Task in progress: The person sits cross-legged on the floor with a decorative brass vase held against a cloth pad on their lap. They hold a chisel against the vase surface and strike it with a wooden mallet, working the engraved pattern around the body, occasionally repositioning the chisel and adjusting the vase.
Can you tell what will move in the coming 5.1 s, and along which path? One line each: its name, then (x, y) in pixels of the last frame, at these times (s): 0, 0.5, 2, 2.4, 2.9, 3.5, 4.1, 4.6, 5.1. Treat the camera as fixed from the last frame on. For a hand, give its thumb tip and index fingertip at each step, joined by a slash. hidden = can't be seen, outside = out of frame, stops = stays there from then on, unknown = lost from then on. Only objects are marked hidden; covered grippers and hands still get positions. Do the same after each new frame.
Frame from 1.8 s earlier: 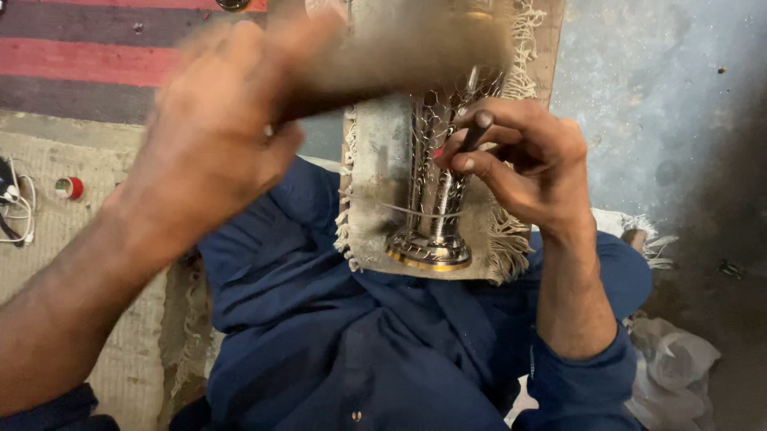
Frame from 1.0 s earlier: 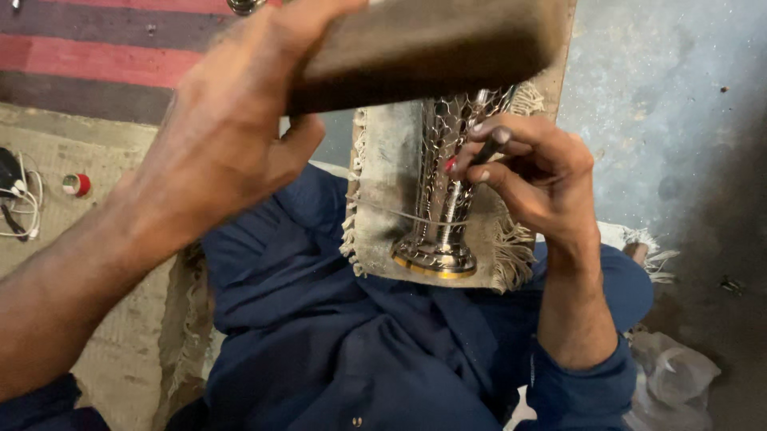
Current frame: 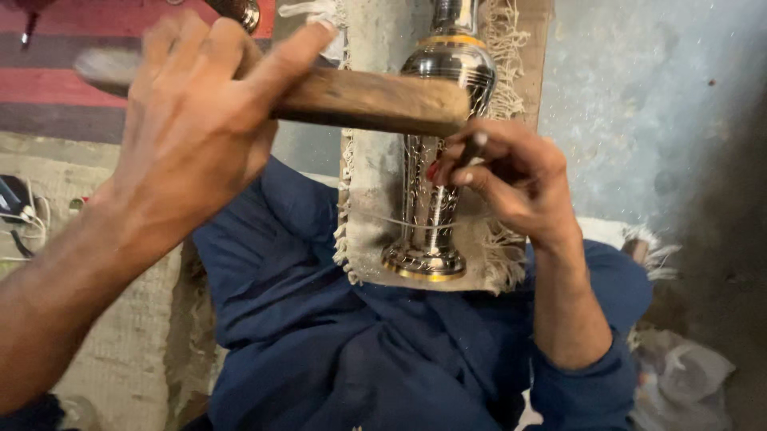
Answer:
wooden mallet stick: (282, 91) (292, 108) (294, 175) (285, 176) (285, 176) (294, 174) (283, 86) (208, 26) (253, 51)
dark metal chisel: (465, 158) (450, 165) (603, 185) (578, 236) (568, 217) (484, 164) (473, 159) stops
engraved brass vase: (446, 74) (446, 74) (446, 74) (440, 101) (377, 91) stops
left hand: (252, 96)/(321, 28) (290, 112)/(320, 51) (327, 189)/(320, 144) (459, 285)/(482, 273) (396, 136)/(364, 52) (305, 200)/(320, 149) (277, 141)/(289, 66) (278, 53)/outside (279, 55)/outside
right hand: (461, 172)/(465, 132) (454, 182)/(442, 153) (593, 185)/(597, 172) (571, 238)/(598, 219) (558, 220)/(590, 202) (465, 167)/(506, 133) (458, 164)/(486, 139) stops

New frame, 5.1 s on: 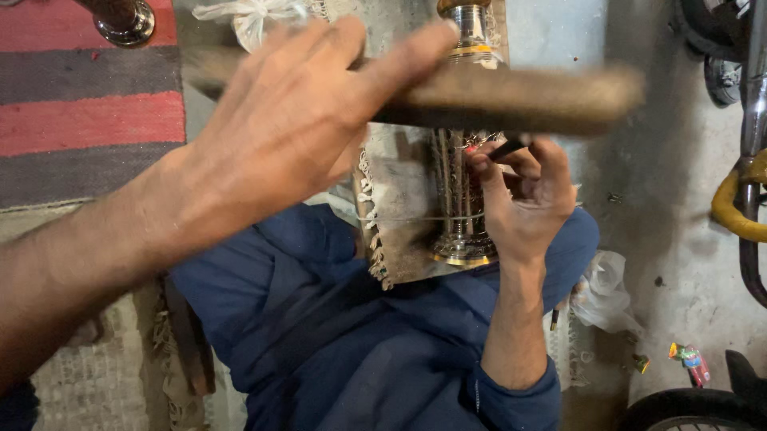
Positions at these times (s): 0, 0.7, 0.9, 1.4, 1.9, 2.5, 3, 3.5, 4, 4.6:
wooden mallet stick: (407, 91) (351, 87) (360, 89) (416, 82) (381, 74) (420, 68) (359, 104) (334, 211) (349, 148) (383, 154)
dark metal chisel: (502, 151) (498, 155) (498, 155) (500, 154) (499, 156) (504, 151) (568, 129) (478, 134) stops
left hand: (350, 83)/(441, 33) (340, 79)/(417, 39) (338, 77)/(416, 41) (341, 71)/(428, 30) (349, 73)/(433, 25) (373, 78)/(442, 15) (307, 148)/(344, 56) (343, 246)/(326, 204) (343, 189)/(315, 107) (343, 183)/(366, 108)
right hand: (483, 157)/(516, 138) (484, 158)/(513, 139) (485, 155)/(511, 139) (487, 161)/(511, 137) (487, 161)/(510, 140) (490, 156)/(519, 136) (541, 128)/(568, 103) (475, 153)/(474, 114) stops

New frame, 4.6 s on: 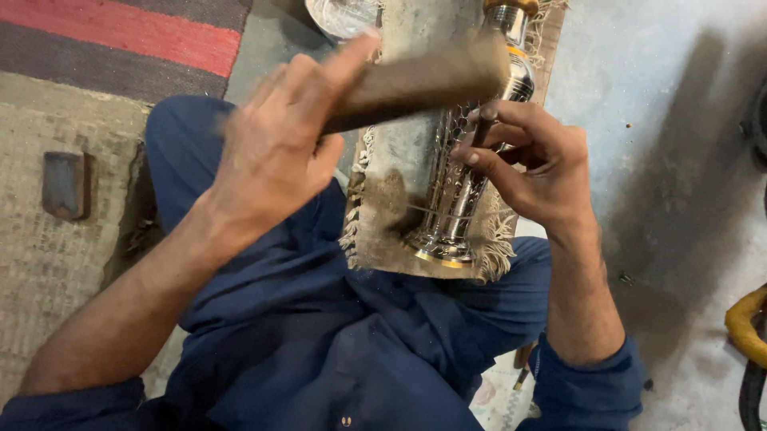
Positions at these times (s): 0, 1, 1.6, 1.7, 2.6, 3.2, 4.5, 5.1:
wooden mallet stick: (366, 96) (354, 93) (351, 99) (348, 70) (300, 85) (333, 110) (336, 88) (349, 83)
dark metal chisel: (479, 134) (480, 138) (478, 142) (477, 142) (550, 104) (465, 118) stops
left hand: (332, 130)/(363, 46) (326, 110)/(370, 48) (324, 102)/(384, 40) (324, 113)/(380, 47) (313, 139)/(291, 57) (332, 151)/(327, 86) (314, 118)/(338, 41) (315, 110)/(344, 40)
right hand: (472, 151)/(482, 111) (473, 158)/(475, 115) (475, 159)/(474, 116) (476, 158)/(476, 118) (509, 114)/(531, 83) (464, 140)/(471, 93) (458, 138)/(472, 88) (462, 137)/(474, 87)

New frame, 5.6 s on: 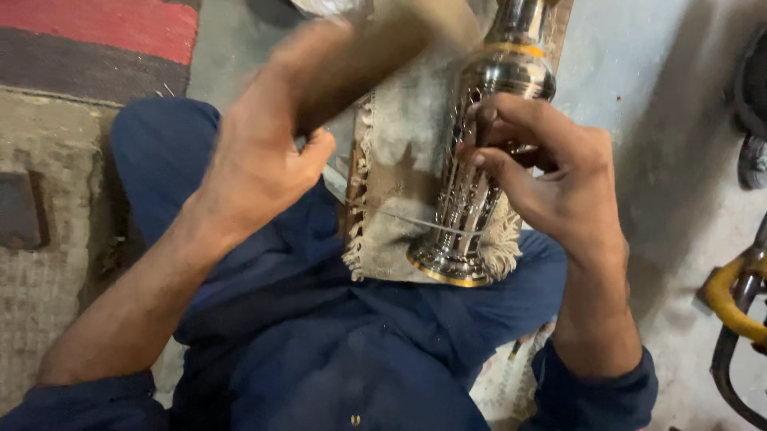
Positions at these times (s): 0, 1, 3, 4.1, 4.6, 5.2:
wooden mallet stick: (342, 78) (293, 71) outside (379, 117) (410, 98) (450, 90)
dark metal chisel: (482, 132) (474, 137) (623, 122) (518, 143) stops
left hand: (314, 117)/(352, 47) (306, 122)/(353, 49) (501, 23)/outside (350, 177)/(354, 98) (361, 120)/(436, 35) (371, 105)/(462, 46)
right hand: (477, 152)/(486, 96) (477, 160)/(479, 114) (617, 116)/(647, 111) (502, 151)/(532, 125) (501, 154)/(530, 123) (501, 156)/(523, 128)

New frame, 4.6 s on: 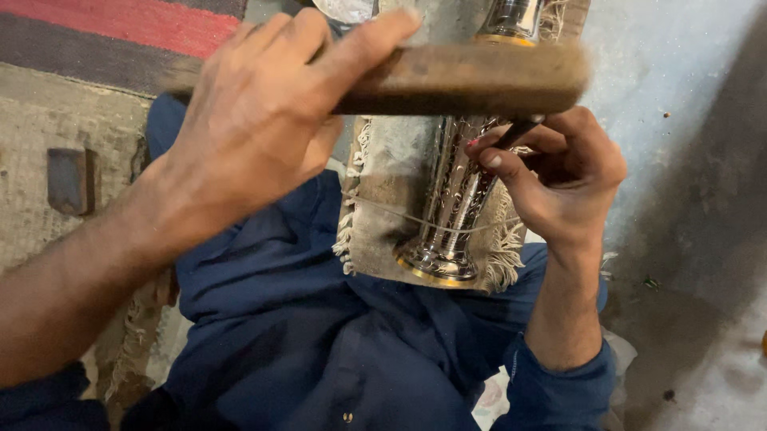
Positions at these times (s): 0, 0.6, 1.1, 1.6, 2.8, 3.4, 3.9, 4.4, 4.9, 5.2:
wooden mallet stick: (378, 80) (413, 70) (378, 72) (421, 43) (331, 55) (260, 86) (309, 112) (332, 108) (289, 88) (335, 106)
dark metal chisel: (506, 140) (504, 142) (501, 148) (504, 143) (606, 107) (446, 105) (452, 105) (452, 108) stops
left hand: (338, 104)/(390, 12) (341, 86)/(407, 19) (337, 54)/(415, 13) (350, 54)/outside (306, 107)/(340, 1) (329, 158)/(310, 94) (310, 162)/(289, 93) (308, 146)/(312, 69) (305, 136)/(285, 56) (304, 145)/(314, 70)
right hand: (490, 150)/(518, 118) (489, 152)/(510, 122) (490, 154)/(506, 115) (490, 156)/(505, 114) (575, 123)/(605, 85) (450, 139)/(450, 81) (452, 137)/(452, 84) (454, 139)/(449, 83) (457, 139)/(452, 84) (462, 140)/(451, 88)

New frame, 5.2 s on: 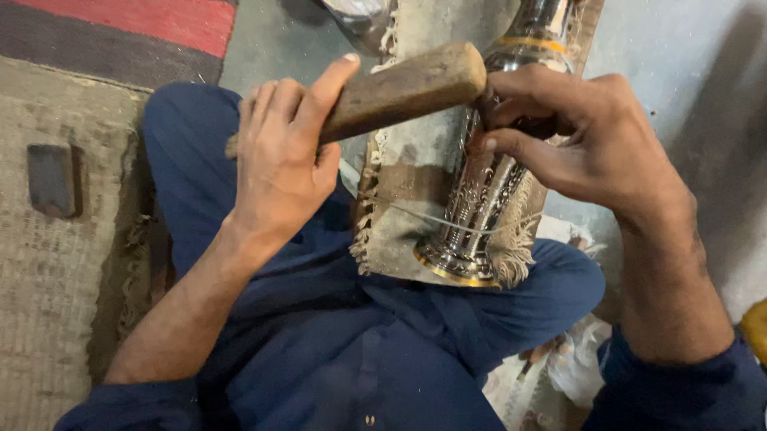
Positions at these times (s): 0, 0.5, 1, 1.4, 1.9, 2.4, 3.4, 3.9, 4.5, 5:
wooden mallet stick: (362, 105) (336, 88) (360, 106) (347, 94) (314, 114) (309, 115) (306, 174) (296, 175) stops
dark metal chisel: (487, 114) (485, 117) (487, 123) (476, 102) (459, 115) (538, 93) (573, 232) (571, 245) (577, 247) (566, 236)
left hand: (321, 144)/(340, 68) (329, 127)/(332, 50) (326, 133)/(353, 54) (344, 145)/(330, 57) (335, 164)/(301, 97) (311, 160)/(292, 82) (322, 200)/(337, 154) (427, 271)/(475, 262) (425, 263)/(483, 250) (505, 285)/(526, 269)
right hand: (490, 141)/(483, 90) (495, 144)/(481, 85) (498, 145)/(481, 89) (487, 133)/(477, 78) (475, 141)/(454, 89) (542, 100)/(547, 64) (561, 214)/(563, 233) (570, 243)/(579, 231) (573, 244)/(596, 230) (562, 234)/(588, 219)

